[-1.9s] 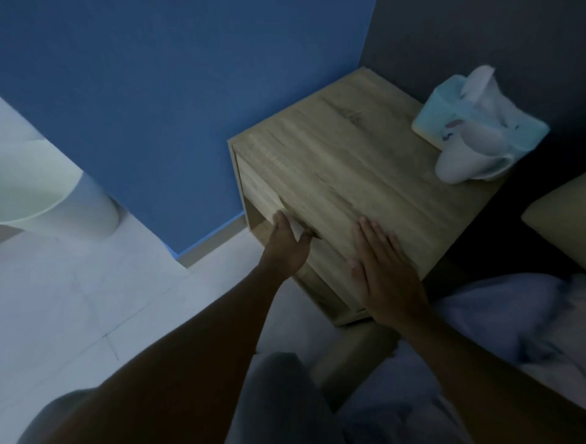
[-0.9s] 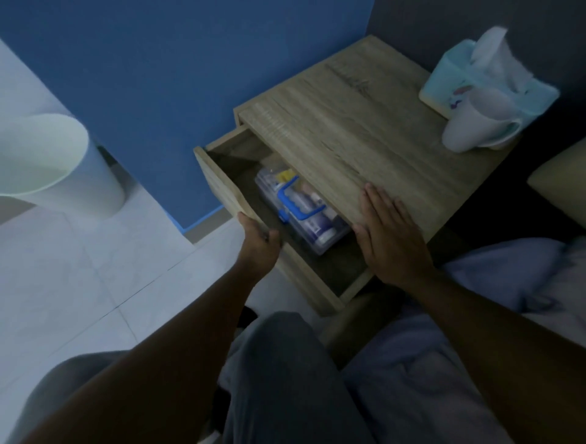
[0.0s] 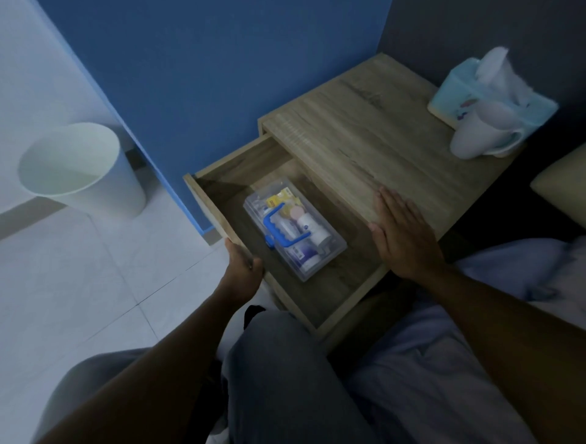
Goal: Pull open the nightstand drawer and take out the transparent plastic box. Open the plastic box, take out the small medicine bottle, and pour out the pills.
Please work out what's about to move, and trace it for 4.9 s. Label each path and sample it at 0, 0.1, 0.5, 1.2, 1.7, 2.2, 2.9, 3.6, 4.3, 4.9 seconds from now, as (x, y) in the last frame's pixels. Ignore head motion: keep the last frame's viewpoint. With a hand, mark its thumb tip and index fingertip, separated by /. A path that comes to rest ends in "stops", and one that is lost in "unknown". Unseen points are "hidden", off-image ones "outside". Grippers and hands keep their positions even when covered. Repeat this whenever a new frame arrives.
wooden nightstand drawer: (279, 243) (280, 243) (298, 245) stops
clear plastic box with blue handle: (294, 228) (294, 228) (294, 228) (295, 227) (286, 218) (300, 132) (336, 110) (331, 100) stops
left hand: (263, 255)/(233, 230) (263, 257)/(233, 230) (251, 234)/(208, 197) (278, 199)/(265, 184) (262, 183)/(252, 180) (254, 81)/(236, 83) (298, 75)/(292, 78) (323, 106)/(325, 139) (322, 98)/(322, 133) (302, 147)/(295, 134)
right hand: (374, 223)/(382, 195) (374, 223)/(382, 195) (373, 222)/(378, 195) (313, 242)/(346, 235) (316, 230)/(342, 222) (357, 123)/(367, 123) (390, 97)/(391, 106) (345, 137)/(370, 88) stops

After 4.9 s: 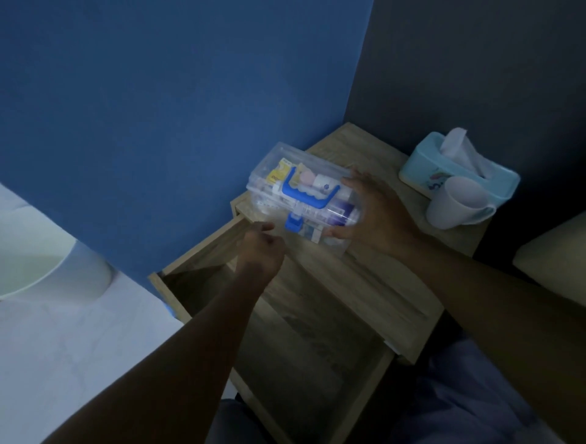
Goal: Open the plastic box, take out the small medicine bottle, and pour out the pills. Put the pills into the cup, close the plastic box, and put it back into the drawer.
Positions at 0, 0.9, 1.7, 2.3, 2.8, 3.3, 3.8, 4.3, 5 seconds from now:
small clear pill jar: hidden hidden (311, 168) (350, 172) (367, 182) (385, 194) (386, 234) (387, 263) (386, 265)
round pink jar lid: (307, 178) (307, 178) (311, 161) (357, 160) (377, 169) (401, 180) (441, 204) (415, 290) (417, 293)
left hand: (280, 237)/(272, 222) (273, 224)/(275, 179) (278, 222)/(275, 179) (338, 157)/(358, 165) (379, 159)/(408, 165) (379, 172)/(397, 178) (385, 229)/(382, 218) (397, 265)/(391, 250) (380, 297)/(370, 259)
right hand: (326, 231)/(342, 176) (361, 165)/(375, 143) (306, 170)/(307, 157) (354, 164)/(345, 150) (391, 163)/(394, 140) (391, 190)/(399, 188) (431, 215)/(435, 199) (409, 296)/(415, 285) (421, 296)/(438, 266)

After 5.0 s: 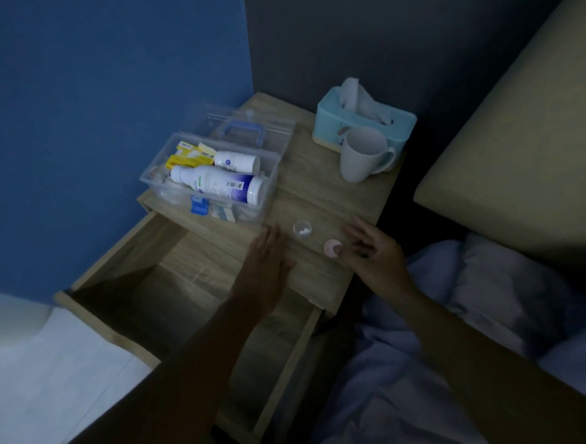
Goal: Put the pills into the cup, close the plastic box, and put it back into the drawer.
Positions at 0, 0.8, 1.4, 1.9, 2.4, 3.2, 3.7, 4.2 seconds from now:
white mug: (363, 154) (360, 153) (350, 153) (334, 194) (333, 194) (271, 195) stops
left hand: (296, 260)/(284, 226) (295, 269)/(284, 228) (295, 268)/(284, 228) (293, 271)/(282, 229) (288, 273)/(281, 230) (173, 223)/(155, 168) (174, 233)/(160, 173) (159, 211)/(116, 151)
right hand: (336, 250)/(350, 218) (347, 164)/(385, 133) (335, 171)/(364, 132) (323, 213)/(348, 165) (316, 207)/(350, 144) (270, 142)/(292, 128) (256, 90)/(294, 98) (239, 202)/(238, 162)

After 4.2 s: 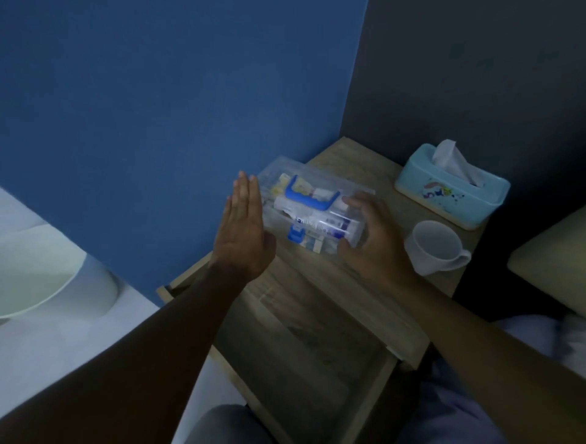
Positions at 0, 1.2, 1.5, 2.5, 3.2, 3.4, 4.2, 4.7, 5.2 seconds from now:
clear plastic box with blue handle: (311, 205) (311, 208) (311, 207) (311, 207) (311, 209) (305, 208) (263, 314) (279, 325) (279, 325)
left hand: (267, 233)/(249, 178) (293, 249)/(283, 227) (290, 242)/(282, 229) (292, 235)/(299, 232) (273, 180)/(265, 198) (267, 178)/(256, 194) (234, 272)/(212, 285) (251, 292)/(243, 287) (240, 290)/(242, 289)
right hand: (340, 239)/(346, 203) (339, 234)/(342, 220) (338, 234)/(342, 219) (336, 236)/(338, 220) (354, 192)/(354, 215) (353, 196)/(347, 218) (309, 327)/(313, 331) (312, 341)/(312, 341) (329, 341)/(333, 328)

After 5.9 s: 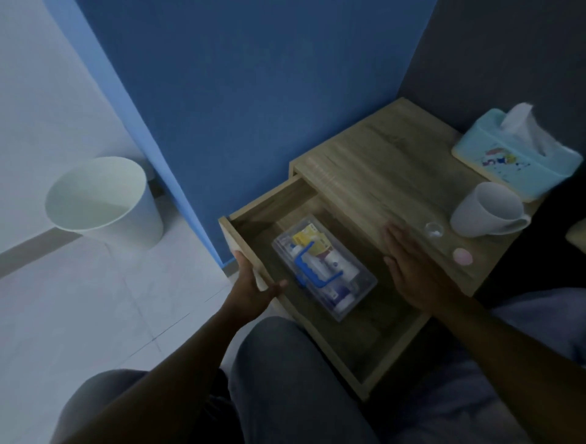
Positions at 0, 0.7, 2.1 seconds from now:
wooden nightstand drawer: (316, 279) (332, 263) (344, 244)
left hand: (291, 280)/(246, 240) (327, 261)/(293, 224) (340, 234)/(323, 204)

